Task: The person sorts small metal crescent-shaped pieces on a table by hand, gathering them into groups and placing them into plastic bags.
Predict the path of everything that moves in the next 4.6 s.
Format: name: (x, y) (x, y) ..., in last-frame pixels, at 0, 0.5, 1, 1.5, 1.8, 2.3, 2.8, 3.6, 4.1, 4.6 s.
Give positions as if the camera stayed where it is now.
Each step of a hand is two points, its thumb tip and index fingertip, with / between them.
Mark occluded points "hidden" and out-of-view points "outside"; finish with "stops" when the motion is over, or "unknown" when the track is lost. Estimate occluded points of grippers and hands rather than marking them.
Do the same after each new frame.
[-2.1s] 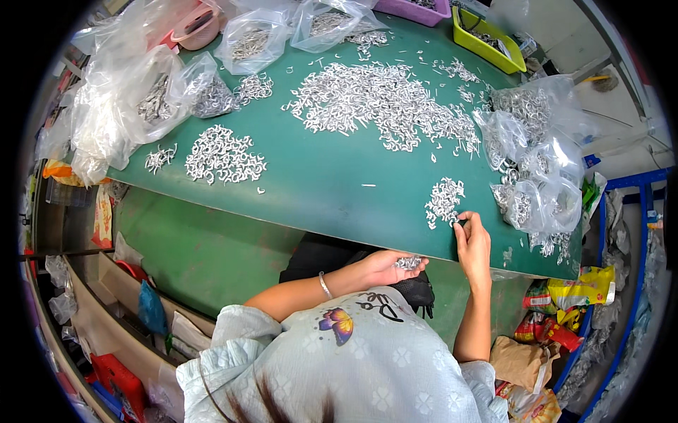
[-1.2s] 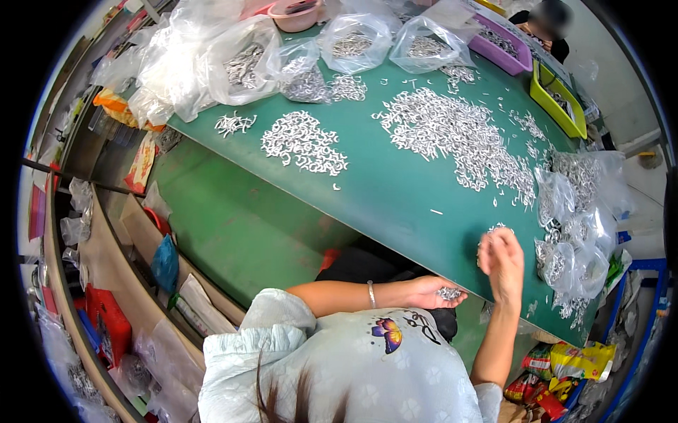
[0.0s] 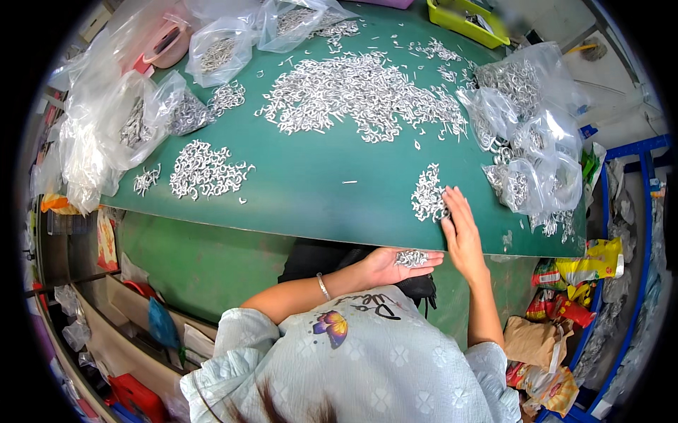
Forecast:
handful of metal crescent pieces: (411, 258) (402, 259) (398, 259) (397, 260) (397, 259) (402, 257) (408, 257) (383, 268) (420, 221) (509, 179)
left hand: (416, 238)/(435, 247) (411, 239)/(427, 239) (412, 240)/(428, 245) (400, 241)/(413, 243) (397, 236)/(412, 239) (404, 237)/(417, 237) (414, 242)/(424, 243) (396, 253)/(403, 258) (431, 201)/(443, 211) (513, 162)/(519, 166)
right hand: (444, 219)/(445, 196) (411, 280)/(413, 257) (405, 280)/(403, 263) (407, 271)/(408, 251) (405, 259)/(408, 231) (418, 226)/(428, 220) (430, 219)/(432, 216) (351, 228)/(342, 212) outside/(361, 410) (524, 197)/(537, 189)

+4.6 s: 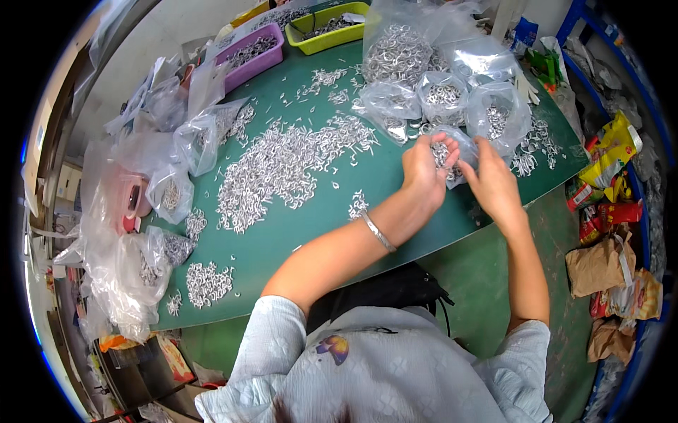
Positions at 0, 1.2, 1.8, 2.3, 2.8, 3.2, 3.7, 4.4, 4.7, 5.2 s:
small pile of metal crescent pieces: (358, 205) (358, 205) (358, 205) (354, 229) (359, 260) (361, 289) (391, 250) (447, 150) hidden hidden
left hand: (431, 136)/(442, 134) (431, 121)/(427, 123) (377, 172)/(379, 156) (353, 265)/(361, 245) (359, 264)/(394, 263) (367, 260)/(397, 265) (398, 221)/(412, 232) (441, 118)/(454, 124) (436, 155)/(458, 139) (256, 223)/(246, 205)
right hand: (466, 161)/(477, 142) (483, 139)/(479, 132) (458, 187)/(472, 163) (373, 233)/(359, 210) (374, 275)/(356, 252) (382, 313)/(364, 296) (438, 215)/(432, 207) (428, 215)/(426, 206) (432, 211)/(430, 203) (292, 186)/(285, 160)

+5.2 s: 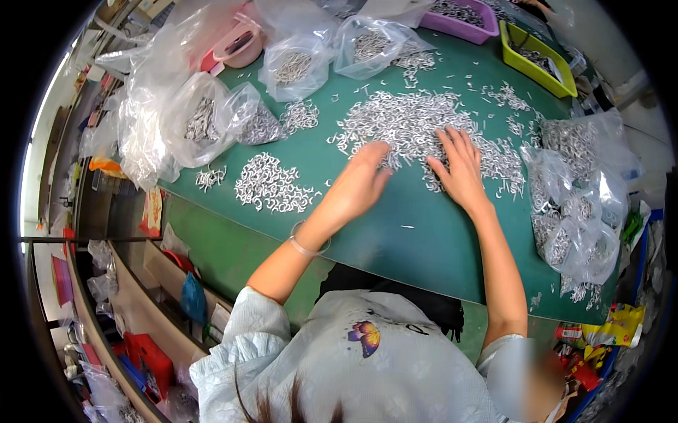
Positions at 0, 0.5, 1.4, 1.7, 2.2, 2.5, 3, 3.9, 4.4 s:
large heap of metal pieces: (418, 129) (429, 130) (423, 136) (424, 140) (423, 148) (421, 145) (420, 147) (422, 142) (422, 142)
left hand: (386, 171)/(388, 148) outside (396, 164)/(392, 136) (403, 210)/(413, 187) (399, 220)/(412, 197) (391, 222)/(409, 196) (410, 241)/(427, 215) (419, 259)/(434, 242) (439, 263)/(449, 246)
right hand: (428, 162)/(439, 134) (422, 201)/(424, 172) (467, 167)/(470, 161) (427, 219)/(428, 189) (460, 223)/(462, 199) (454, 238)/(457, 211) (446, 260)/(458, 226) (440, 289)/(453, 258) (451, 291)/(464, 267)

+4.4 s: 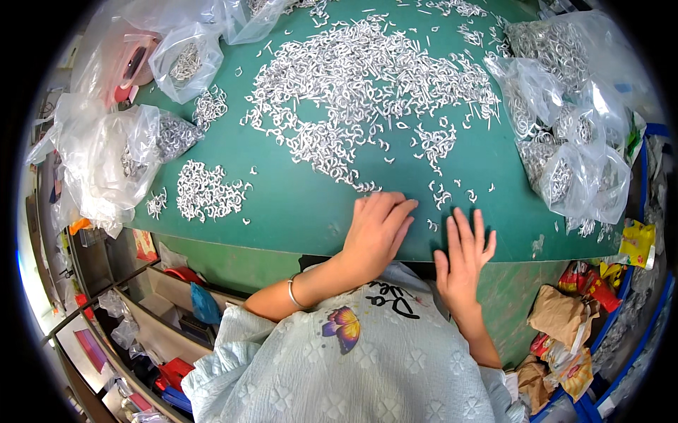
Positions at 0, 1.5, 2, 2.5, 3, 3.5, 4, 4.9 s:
left hand: (410, 224)/(417, 203) (383, 234)/(387, 222) (390, 227)/(398, 216) (422, 228)/(442, 208) (416, 231)/(428, 215) (411, 234)/(420, 215) (410, 241)/(423, 217) (412, 243)/(418, 223)
right hand: (433, 252)/(444, 221) (429, 248)/(431, 221) (426, 258)/(436, 219) (456, 248)/(474, 212) (456, 248)/(471, 214) (437, 254)/(466, 215) (420, 268)/(437, 224) (435, 253)/(435, 231)

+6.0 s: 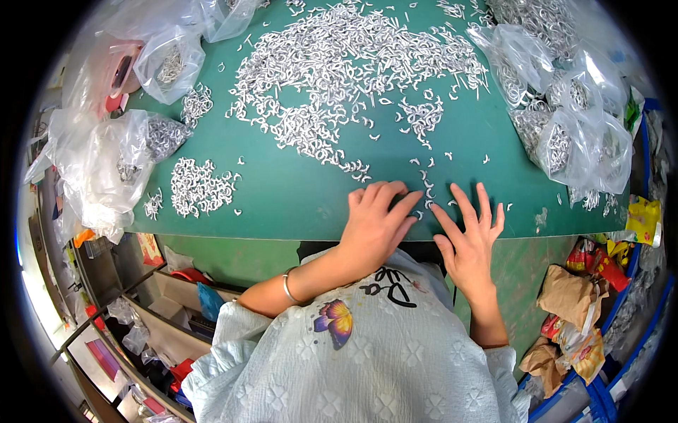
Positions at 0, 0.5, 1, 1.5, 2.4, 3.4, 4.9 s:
left hand: (407, 219)/(417, 197) (411, 225)/(424, 204) (400, 228)/(414, 210) (412, 216)/(429, 187) (383, 218)/(392, 208) (351, 215)/(357, 205) (392, 204)/(403, 184)
right hand: (437, 236)/(436, 210) (446, 232)/(458, 194) (452, 206)/(459, 170) (442, 211)/(446, 175) (463, 198)/(471, 163) (422, 151)/(420, 109) (440, 224)/(447, 190)

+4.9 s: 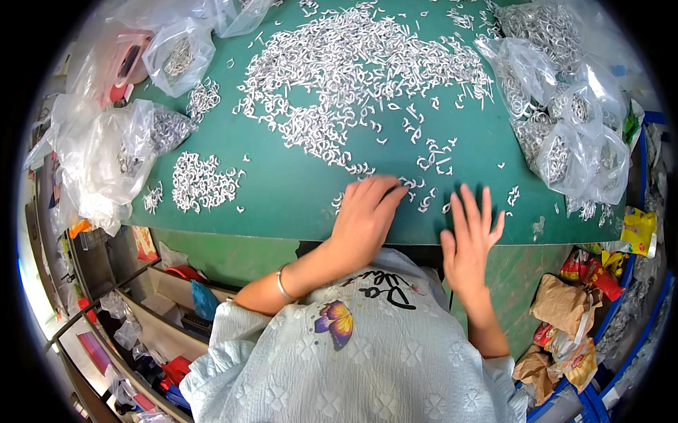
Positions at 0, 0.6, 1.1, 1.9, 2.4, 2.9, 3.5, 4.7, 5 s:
few sorted metal crescent pieces: hidden hidden hidden (395, 251) (351, 245) (460, 178) hidden hidden hidden
left hand: (395, 206)/(407, 187) (405, 187)/(415, 168) (407, 203)/(419, 186) (400, 247)/(411, 243) (348, 235)/(371, 229) (474, 157)/(485, 166) (555, 73)/(561, 71) (245, 195)/(225, 182) (213, 223)/(191, 224)
right hand: (441, 229)/(449, 195) (444, 172)/(448, 159) (464, 208)/(471, 199) (408, 260)/(406, 246) (398, 226)/(395, 207) (473, 212)/(476, 199) (469, 203)/(473, 193) (256, 189)/(242, 144) (233, 197)/(218, 156)

